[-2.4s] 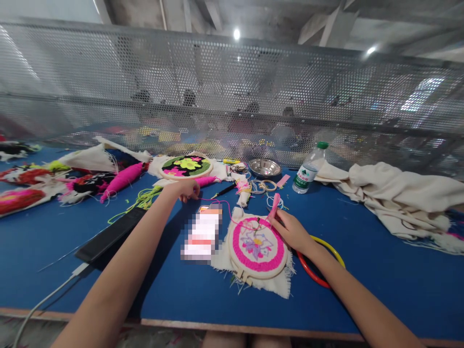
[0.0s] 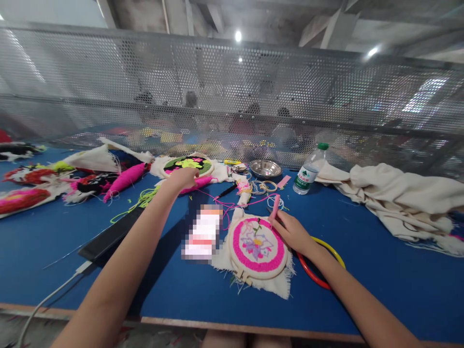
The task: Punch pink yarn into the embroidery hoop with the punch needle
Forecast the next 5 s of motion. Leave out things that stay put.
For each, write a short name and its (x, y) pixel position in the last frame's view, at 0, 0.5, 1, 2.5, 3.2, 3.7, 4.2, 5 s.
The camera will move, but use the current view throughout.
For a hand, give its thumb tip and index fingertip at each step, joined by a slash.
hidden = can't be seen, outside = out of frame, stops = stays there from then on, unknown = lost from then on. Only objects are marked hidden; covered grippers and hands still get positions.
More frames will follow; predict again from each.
smartphone: (203, 233) (203, 233) (203, 233) (203, 233) (203, 233) (203, 233) (203, 233) (205, 218)
left hand: (203, 182)/(202, 178) (198, 184)/(196, 178) (198, 185)/(196, 180) (206, 207)/(205, 206) (207, 205)/(208, 200) unknown

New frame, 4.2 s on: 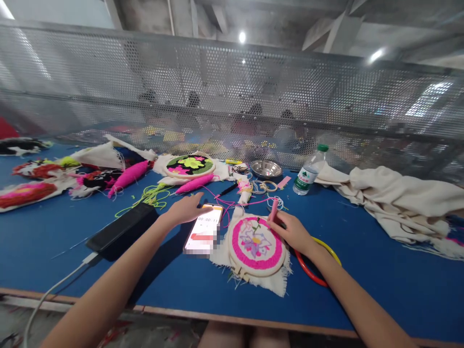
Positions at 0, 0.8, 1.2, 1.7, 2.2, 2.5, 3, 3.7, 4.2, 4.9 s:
smartphone: (204, 229) (206, 215) (206, 209) (206, 209) (206, 209) (206, 209) (203, 214) stops
pink punch needle: (273, 212) (276, 211) (280, 211) (285, 219) (276, 228) (280, 218) stops
embroidery hoop with pink-bordered flower design: (257, 245) (257, 245) (256, 245) (257, 237) (256, 233) (256, 233) (255, 237) stops
left hand: (214, 207)/(206, 195) (220, 204)/(208, 193) (237, 231)/(228, 232) (240, 223)/(241, 221) (239, 214)/(243, 207) (240, 215)/(246, 211) (202, 196)/(207, 187) (207, 198)/(199, 189) unknown
right hand: (268, 222)/(268, 224) (269, 222)/(269, 222) (273, 223)/(273, 222) (274, 225)/(274, 227) (277, 227)/(269, 226) (276, 224)/(275, 226) stops

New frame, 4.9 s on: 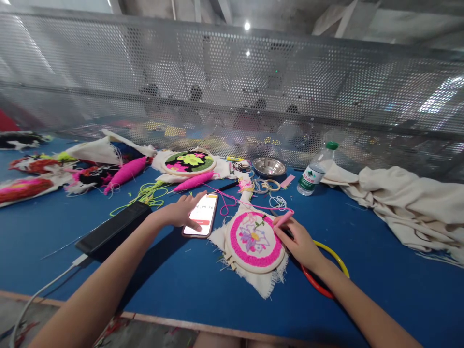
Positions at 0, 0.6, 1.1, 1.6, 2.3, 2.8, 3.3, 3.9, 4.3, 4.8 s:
pink punch needle: (283, 219) (283, 220) (283, 221) (283, 221) (283, 222) (283, 222) (283, 222) (286, 217) (280, 236) (292, 216)
left hand: (203, 229)/(204, 193) (203, 228)/(203, 192) (201, 228)/(202, 196) (204, 198)/(207, 192) (199, 202)/(201, 183) (199, 207)/(199, 186) (202, 207)/(200, 190) (237, 232)/(230, 225) (239, 215)/(240, 207) (243, 225)/(239, 209)
right hand: (276, 228)/(274, 228) (276, 228)/(273, 228) (277, 228)/(274, 229) (277, 229)/(274, 229) (277, 229)/(274, 230) (277, 230)/(273, 229) (277, 230)/(273, 228) (277, 227)/(276, 226) (273, 238)/(270, 237) (280, 226)/(281, 224)

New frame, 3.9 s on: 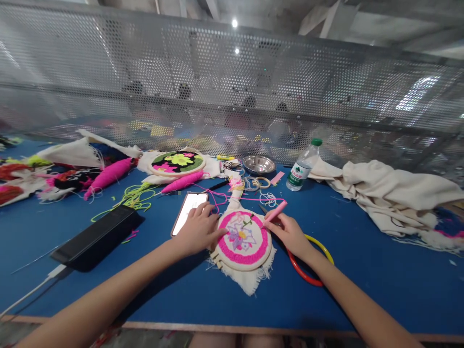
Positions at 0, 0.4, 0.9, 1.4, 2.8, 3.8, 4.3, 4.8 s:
pink punch needle: (275, 213) (269, 232) (280, 211) (282, 211) (268, 230) (270, 222) stops
pink yarn strand: (218, 198) (218, 198) (218, 198) (218, 198) (218, 198) (245, 183) (249, 157) (223, 176)
left hand: (227, 230)/(220, 225) (228, 213)/(229, 206) (233, 223)/(229, 207) (233, 221)/(228, 206) (233, 223)/(228, 207) (225, 167)/(221, 172) (236, 126)/(238, 128) (191, 148)/(189, 144)
right hand: (266, 223)/(265, 222) (262, 234)/(259, 234) (268, 222)/(270, 220) (268, 222)/(271, 222) (259, 231)/(260, 230) stops

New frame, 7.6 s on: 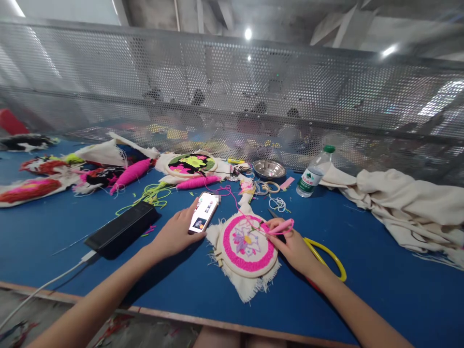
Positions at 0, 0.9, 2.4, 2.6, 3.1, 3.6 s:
smartphone: (204, 214) hidden (197, 221) stops

